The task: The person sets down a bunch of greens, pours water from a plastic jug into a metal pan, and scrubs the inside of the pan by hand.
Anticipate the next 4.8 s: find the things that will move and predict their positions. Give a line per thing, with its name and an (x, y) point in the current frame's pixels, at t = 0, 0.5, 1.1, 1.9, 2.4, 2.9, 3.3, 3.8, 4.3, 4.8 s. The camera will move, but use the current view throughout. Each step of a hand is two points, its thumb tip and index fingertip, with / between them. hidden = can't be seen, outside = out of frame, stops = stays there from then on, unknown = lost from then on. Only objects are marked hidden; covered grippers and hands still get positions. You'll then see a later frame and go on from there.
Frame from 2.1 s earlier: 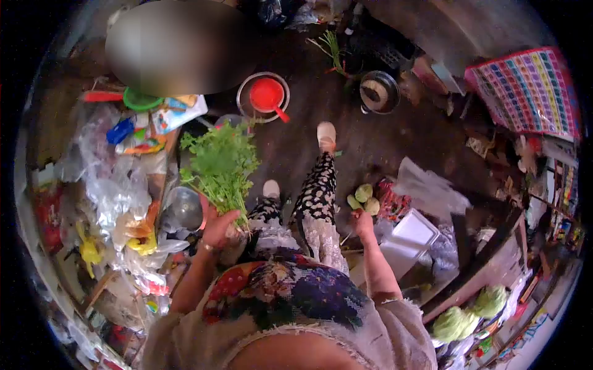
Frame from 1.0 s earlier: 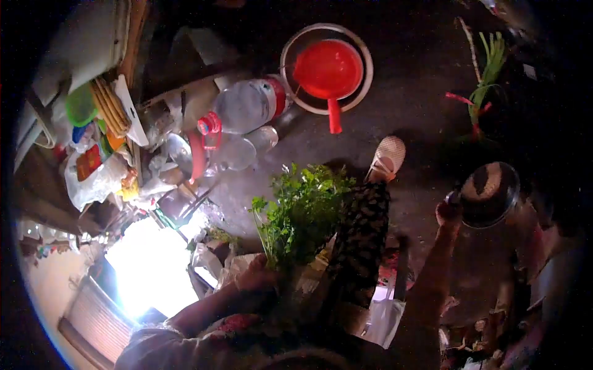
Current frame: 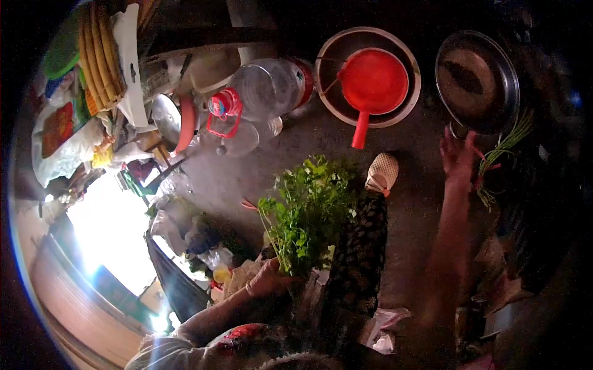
bunch of leafy greens: (306, 213) (331, 169) (335, 141) (345, 198) (324, 196) (328, 201) (327, 203) (310, 207) (171, 195) (236, 146)
large clear plastic jug with red handle: (265, 89) (265, 89) (265, 89) (265, 89) (253, 105) (251, 105) (257, 100) (257, 100) (257, 100) (252, 106)
red jug cap: (220, 105) (220, 105) (220, 105) (220, 105) (217, 99) (214, 103) (140, 156) (91, 109) (95, 106) (95, 106)
red plastic ladle: (373, 81) (370, 82) (388, 66) (395, 71) stops
white bowl: hidden (376, 78) (369, 70) (314, 108) (314, 108) (314, 108) (314, 108) (314, 108) (314, 108) hidden
pair of wooden chopsticks: (331, 74) (329, 72) (348, 74) hidden hidden hidden hidden hidden hidden hidden
left hand: (299, 281)/(302, 259) (311, 228)/(317, 211) (322, 189)/(326, 165) (310, 215)/(322, 197) (300, 218)/(310, 199) (300, 219)/(311, 200) (298, 220)/(309, 203) (288, 222)/(294, 211) (208, 198)/(201, 193) (250, 162)/(244, 156)
right hand: (464, 137)/(457, 128) (369, 138)/(370, 133) (419, 130)/(420, 123) (203, 134)/(211, 106) (211, 114)/(214, 101) (213, 122)/(195, 103) (142, 175)/(126, 169) (82, 130)/(66, 122) (231, 132)/(222, 114) (224, 145)/(199, 119)

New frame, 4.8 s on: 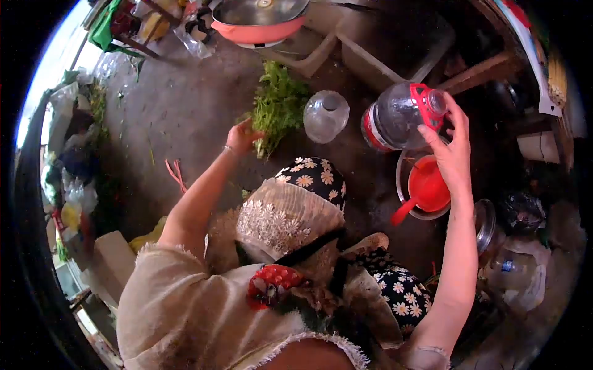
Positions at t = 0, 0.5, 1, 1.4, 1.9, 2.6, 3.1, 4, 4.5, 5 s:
bunch of leafy greens: (277, 106) (277, 123) stops
large clear plastic jug with red handle: (400, 117) (402, 117) (411, 128) (416, 141) (411, 142) (416, 178) (414, 185) (420, 157) (419, 143) (393, 110)
red plastic ladle: (430, 186) (430, 186) (430, 186) (430, 186) (430, 186) (430, 186) (430, 186) (430, 186) (430, 186) (446, 182)
left hand: (260, 135)/(255, 122) (268, 101)/(259, 79) (393, 120)/(390, 100) (379, 106)/(369, 113) (394, 111)/(397, 117) (426, 164)/(416, 165) (434, 183)/(426, 181) (391, 119)/(390, 126) (435, 120)/(432, 109) (426, 123)/(422, 79)
right hand: (423, 129)/(450, 94) (434, 122)/(456, 96) (444, 136)/(458, 120) (472, 181)/(483, 167) (476, 189)/(481, 181) (477, 218)/(477, 210) (475, 223)/(474, 215) (489, 202)/(495, 196) (468, 165)/(478, 160) (443, 213)/(451, 213)

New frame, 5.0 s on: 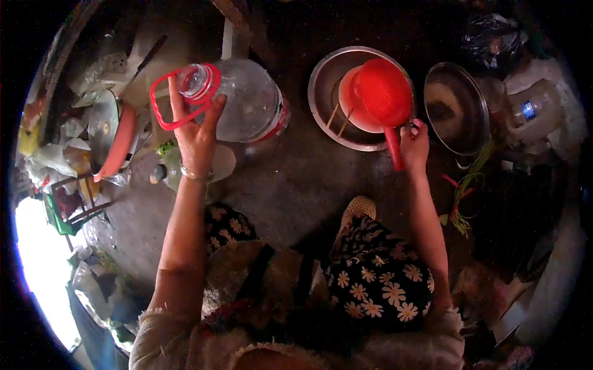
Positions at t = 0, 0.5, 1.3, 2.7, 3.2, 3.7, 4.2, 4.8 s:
shallow metal pan: (456, 108) (456, 108) (433, 131) (405, 138) (405, 134) (397, 135) (409, 140) (414, 144)
dark metal pot with loop handles: (455, 111) (455, 111) (433, 134) (414, 141) stops
round steel basin: (360, 98) (342, 94) (337, 73) stops
red plastic ladle: (382, 92) (357, 91) (347, 63) stops
white bowl: (361, 100) (341, 100) (331, 77) stops
pair of wooden chopsticks: (339, 118) (306, 105) (296, 75) stops
left hand: (222, 100)/(178, 76) (261, 171)/(263, 159) (372, 174)/(367, 147) (390, 124)/(391, 109) (391, 131)/(393, 111) (383, 135)/(385, 116) (389, 134)/(388, 120) (392, 137)/(388, 118)
right hand: (404, 127)/(414, 117) (364, 130)/(375, 120) (393, 134)/(398, 129) (431, 177)/(427, 159) (434, 92)/(437, 74) (401, 153)/(404, 133) (421, 113)/(426, 114) (403, 157)/(406, 141)

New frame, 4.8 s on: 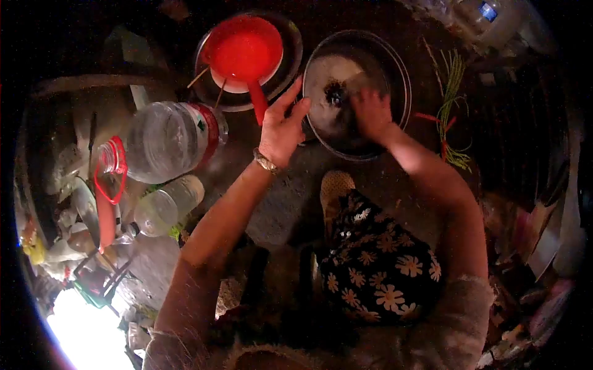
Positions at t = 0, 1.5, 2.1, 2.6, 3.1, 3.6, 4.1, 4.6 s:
shallow metal pan: (352, 95) (358, 97) (361, 97) (362, 98) (359, 97) (360, 94) (373, 99) (359, 95)
dark scouring pad: (335, 92) (338, 66) hidden hidden (342, 91) stops
left hand: (309, 103)/(301, 83) (320, 113)/(311, 87) (324, 110)/(315, 85) (322, 108)/(313, 84) (322, 111)/(311, 87) (325, 106)/(312, 82) (337, 115)/(329, 88) (328, 110)/(318, 82)
right hand: (355, 113)/(351, 94) (331, 64)/(332, 60) (342, 83)/(346, 68) (342, 85)/(343, 75) (347, 92)/(349, 82) (343, 97)/(350, 82) (349, 94)/(353, 77) (347, 113)/(340, 93)

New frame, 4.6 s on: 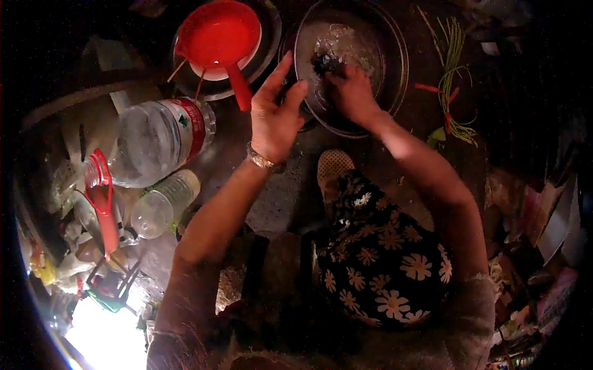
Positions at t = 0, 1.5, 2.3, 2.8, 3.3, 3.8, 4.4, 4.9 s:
shallow metal pan: (343, 68) (361, 72) (332, 78) (330, 74) (334, 74) (335, 71) stops
dark scouring pad: (326, 64) hidden (318, 78) stops
left hand: (308, 88)/(295, 59) (324, 97)/(310, 63) (307, 118)/(276, 83) (302, 113)/(277, 82) (305, 111)/(278, 78) (309, 110)/(282, 77) (310, 107)/(283, 75) (312, 106)/(282, 73)
right hand: (337, 89)/(327, 69) (333, 74)/(336, 57) (323, 89)/(322, 79) (322, 73)/(325, 65) (315, 85)/(317, 74) (327, 81)/(326, 73) (323, 90)/(321, 84) (323, 84)/(321, 75)

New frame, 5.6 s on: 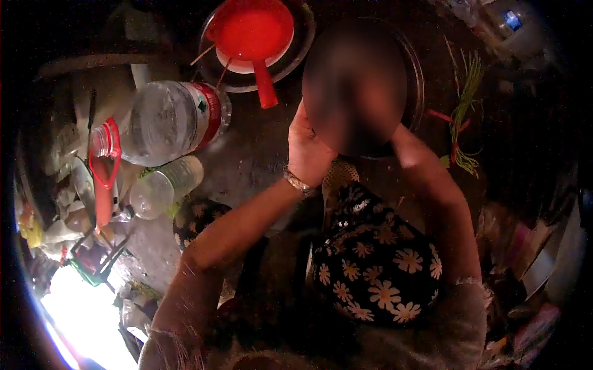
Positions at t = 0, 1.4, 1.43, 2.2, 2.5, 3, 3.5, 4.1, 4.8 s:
shallow metal pan: (363, 88) (368, 84) (367, 84) (369, 83) (370, 85) (374, 85) (372, 85) (380, 86) (380, 89)
dark scouring pad: hidden hidden hidden hidden hidden (346, 83) (353, 77) (349, 92) (359, 92)
left hand: (341, 119)/(316, 83) (341, 115)/(317, 81) (340, 115)/(315, 80) (341, 113)/(313, 78) (342, 116)/(314, 79) (345, 114)/(319, 79) (344, 112)/(318, 75) (352, 116)/(327, 76) (348, 111)/(327, 70)
right hand: (352, 89)/(354, 81) (342, 85)/(344, 79) (342, 84)/(344, 78) (340, 86)/(344, 81) (341, 89)/(343, 82) (349, 85)/(351, 79) (360, 89)/(363, 84) (350, 95)/(353, 90) (365, 77)/(372, 70)

